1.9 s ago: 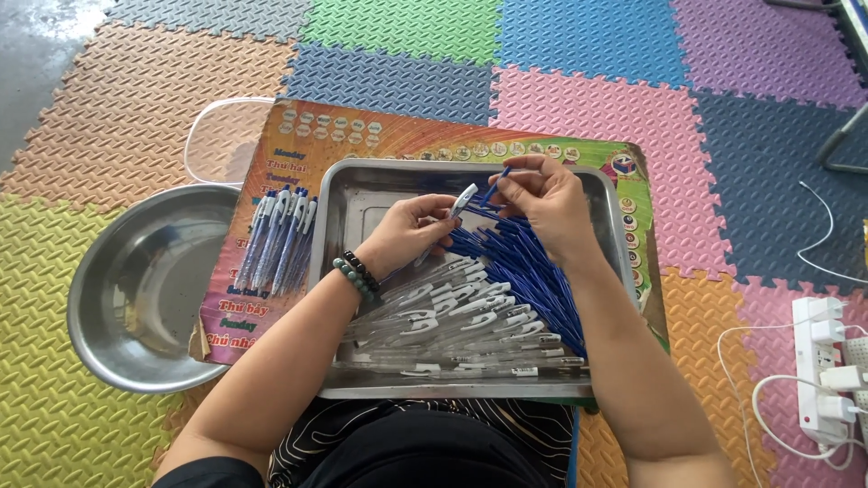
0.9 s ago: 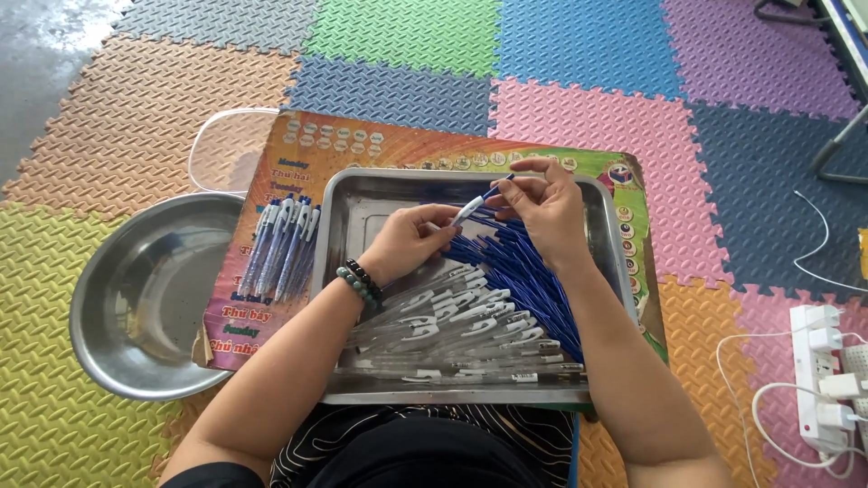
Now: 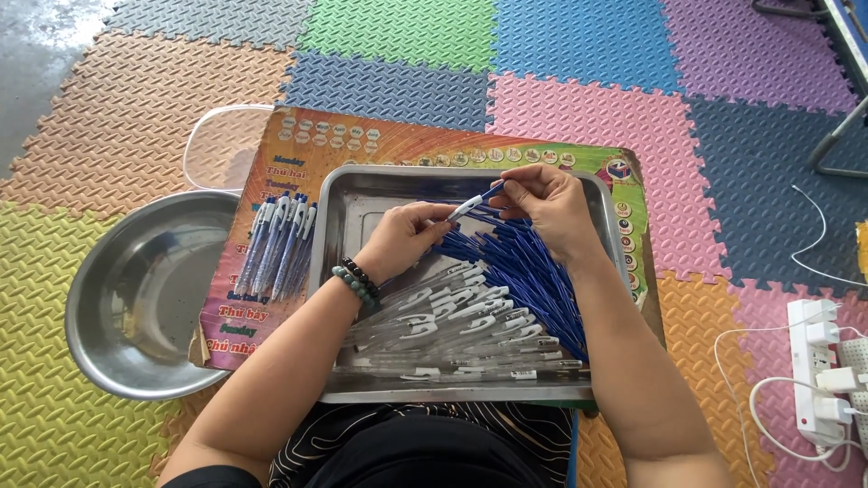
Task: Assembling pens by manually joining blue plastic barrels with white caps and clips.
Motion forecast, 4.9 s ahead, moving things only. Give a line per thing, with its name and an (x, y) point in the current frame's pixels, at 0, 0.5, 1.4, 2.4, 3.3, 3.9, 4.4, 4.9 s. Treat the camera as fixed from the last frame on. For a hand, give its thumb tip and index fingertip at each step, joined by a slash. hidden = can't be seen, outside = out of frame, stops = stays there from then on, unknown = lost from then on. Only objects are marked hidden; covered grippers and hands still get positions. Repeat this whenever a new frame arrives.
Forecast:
right hand: (505, 181)/(506, 176) (502, 185)/(504, 184) (503, 200)/(505, 190) (508, 191)/(511, 181) (508, 186)/(512, 182) (497, 199)/(500, 203) (486, 217)/(489, 218) (484, 204)/(493, 230)

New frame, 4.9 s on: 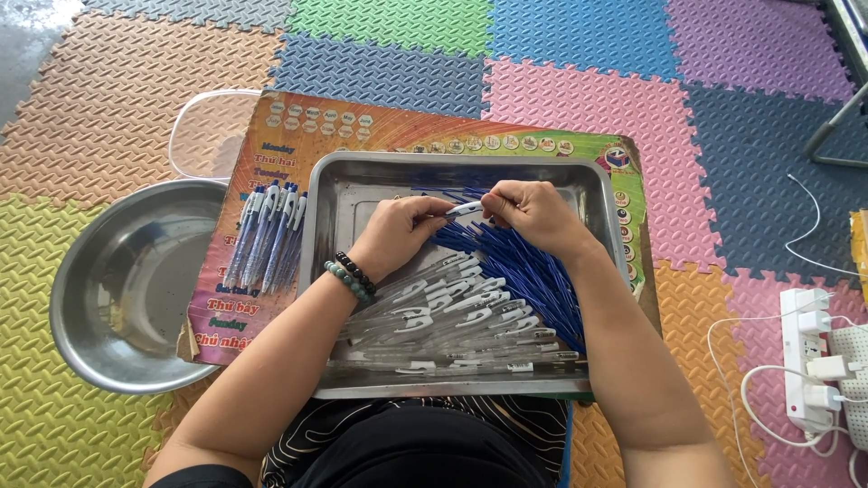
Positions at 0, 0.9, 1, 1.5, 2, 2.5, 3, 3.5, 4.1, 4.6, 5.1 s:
clear pen barrel with white clip: (446, 214) (378, 162) (329, 156) (247, 223) hidden hidden hidden hidden hidden hidden hidden
clear pen barrel with white clip: hidden hidden hidden hidden hidden hidden (439, 253) (434, 227) (447, 218) (444, 197) (448, 197)
left hand: (439, 222)/(451, 206) (374, 175)/(378, 157) (329, 167)/(329, 151) (256, 227)/(251, 213) (307, 186)/(309, 177) (445, 261)/(439, 259) (450, 262)/(451, 249) (446, 208)/(454, 193) (457, 216)/(465, 193) (450, 195)/(455, 171) (460, 187)/(462, 167)
right hand: (480, 196)/(490, 222) (522, 189)/(523, 192) (542, 194)/(541, 194) (554, 209)/(549, 205) (551, 197)/(548, 191) (518, 199)/(514, 187) (477, 183)/(484, 174) (468, 184)/(473, 180) (472, 188)/(480, 184) (462, 169)/(467, 164) (471, 169)/(476, 170)

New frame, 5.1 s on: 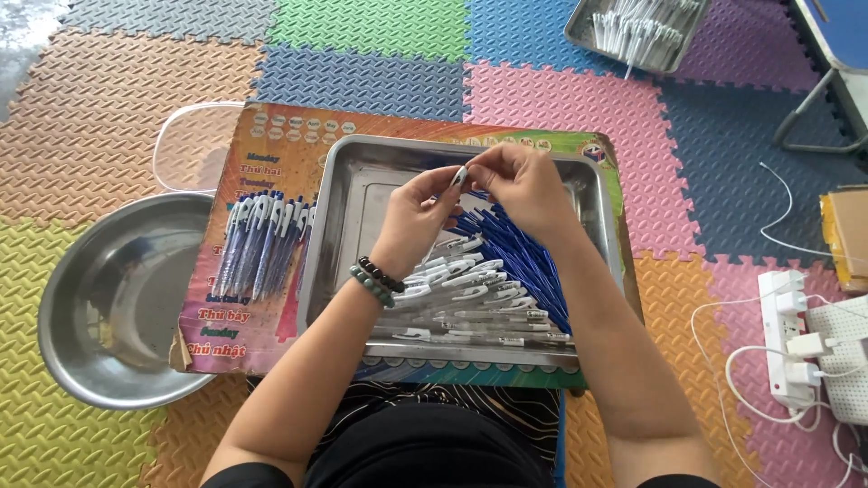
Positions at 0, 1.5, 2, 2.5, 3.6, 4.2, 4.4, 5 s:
clear pen barrel with white clip: (446, 198) (441, 216) (450, 219) (453, 219) (425, 204) (424, 203) (441, 211) (447, 213)
blue ink refill: hidden (513, 220) (522, 161) (510, 167) hidden hidden hidden hidden
left hand: (457, 188)/(459, 169) (446, 212)/(450, 191) (451, 214)/(459, 199) (455, 216)/(463, 201) (428, 187)/(432, 163) (415, 183)/(422, 163) (442, 202)/(448, 184) (449, 207)/(453, 190)
right hand: (468, 169)/(473, 171) (522, 223)/(525, 220) (535, 140)/(552, 129) (542, 143)/(555, 127) (460, 191)/(458, 181) (471, 186)/(470, 165) (476, 182)/(473, 159) (493, 164)/(499, 147)

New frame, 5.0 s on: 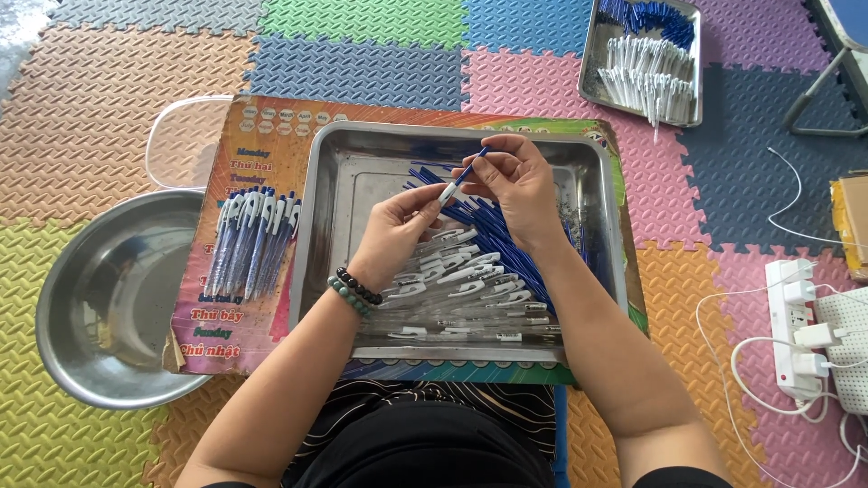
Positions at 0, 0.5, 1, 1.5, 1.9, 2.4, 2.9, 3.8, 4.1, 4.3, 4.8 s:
blue pen plunger: (471, 165) (463, 174) (456, 181) hidden hidden hidden hidden hidden hidden hidden hidden
clear pen barrel with white clip: hidden hidden hidden hidden hidden hidden hidden (366, 263) (370, 258) (379, 259) (417, 213)
left hand: (437, 204)/(441, 186) (437, 205)/(440, 187) (432, 201)/(439, 186) (432, 205)/(439, 189) (433, 206)/(441, 192) (434, 208)/(441, 192) (421, 202)/(429, 176) (349, 198)/(355, 183) (367, 259)/(366, 248) (378, 266)/(375, 254) (416, 217)/(422, 203)
right hand: (480, 159)/(486, 142) (473, 162)/(473, 157) (461, 176)/(454, 174) (459, 179)/(458, 182) (456, 185)/(457, 186) (457, 185)/(458, 189) (475, 176)/(472, 167) (544, 194)/(539, 194) (566, 192)/(552, 203) (566, 193)/(558, 200) (545, 198)/(543, 197)

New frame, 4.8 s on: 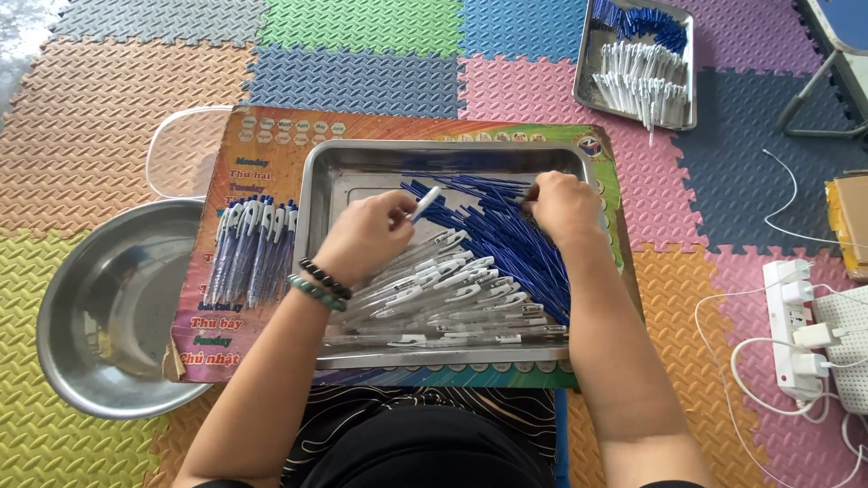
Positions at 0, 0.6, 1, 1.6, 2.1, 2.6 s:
clear pen barrel with white clip: (408, 222) (421, 222) (428, 218) (432, 227) (420, 218) (418, 215)
blue ink refill: hidden hidden hidden hidden (459, 196) (478, 164)
left hand: (408, 227)/(414, 212) (418, 229)/(422, 210) (429, 222)/(437, 201) (433, 230)/(440, 208) (421, 217)/(428, 198) (419, 219)/(426, 198)
right hand: (536, 205)/(535, 204) (526, 191)/(528, 191) (503, 164)/(508, 156) (462, 191)/(465, 185) (464, 205)/(469, 200) (477, 165)/(477, 163)

